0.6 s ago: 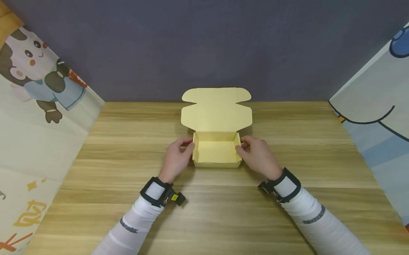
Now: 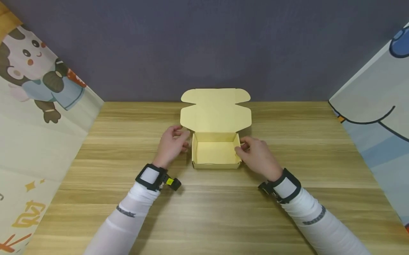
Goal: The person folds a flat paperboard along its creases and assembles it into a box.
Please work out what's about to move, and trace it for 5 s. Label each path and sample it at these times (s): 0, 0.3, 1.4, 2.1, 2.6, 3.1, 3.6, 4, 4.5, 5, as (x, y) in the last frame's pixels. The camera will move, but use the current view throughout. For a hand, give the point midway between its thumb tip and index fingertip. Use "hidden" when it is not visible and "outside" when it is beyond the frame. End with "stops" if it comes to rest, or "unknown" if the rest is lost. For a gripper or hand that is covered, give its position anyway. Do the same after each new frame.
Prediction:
left hand: (187, 128) (187, 114) (190, 113) (192, 112) (190, 116) (189, 128) (186, 136) (181, 123) (194, 131) (195, 137)
right hand: (239, 145) (239, 145) (250, 115) (245, 116) (244, 118) (246, 128) (248, 132) (252, 124) (242, 131) (240, 139)

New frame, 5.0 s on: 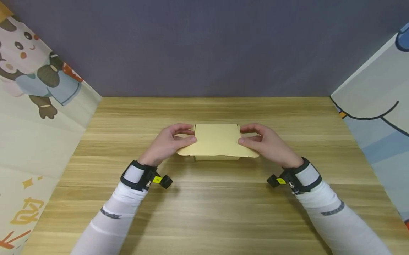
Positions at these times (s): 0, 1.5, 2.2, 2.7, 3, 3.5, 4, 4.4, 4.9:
yellow paperboard box: (217, 142) (217, 146) (219, 139) (221, 141) (218, 138) (217, 135) (215, 131) stops
left hand: (196, 134) (196, 144) (196, 150) (192, 130) (188, 125) (185, 121) (182, 123) (186, 124) (190, 125)
right hand: (242, 135) (242, 144) (245, 148) (248, 131) (245, 130) (243, 121) (249, 120) (246, 119) (243, 121)

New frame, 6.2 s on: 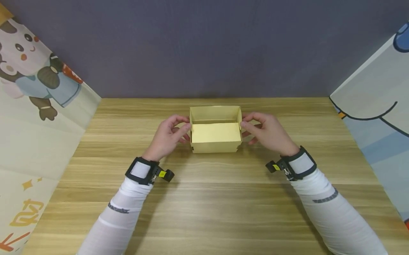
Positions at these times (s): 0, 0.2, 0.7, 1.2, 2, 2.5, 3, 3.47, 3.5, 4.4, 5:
left hand: (191, 124) (191, 121) (191, 120) (192, 126) (193, 121) (194, 121) (193, 128) (194, 131) stops

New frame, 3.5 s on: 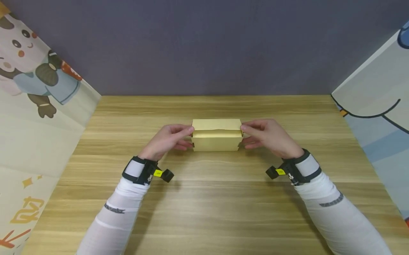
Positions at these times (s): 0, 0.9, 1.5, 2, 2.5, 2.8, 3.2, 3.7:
yellow paperboard box: (217, 135) (216, 135) (216, 135) (217, 133) (217, 126) (218, 127) (218, 133) (219, 136)

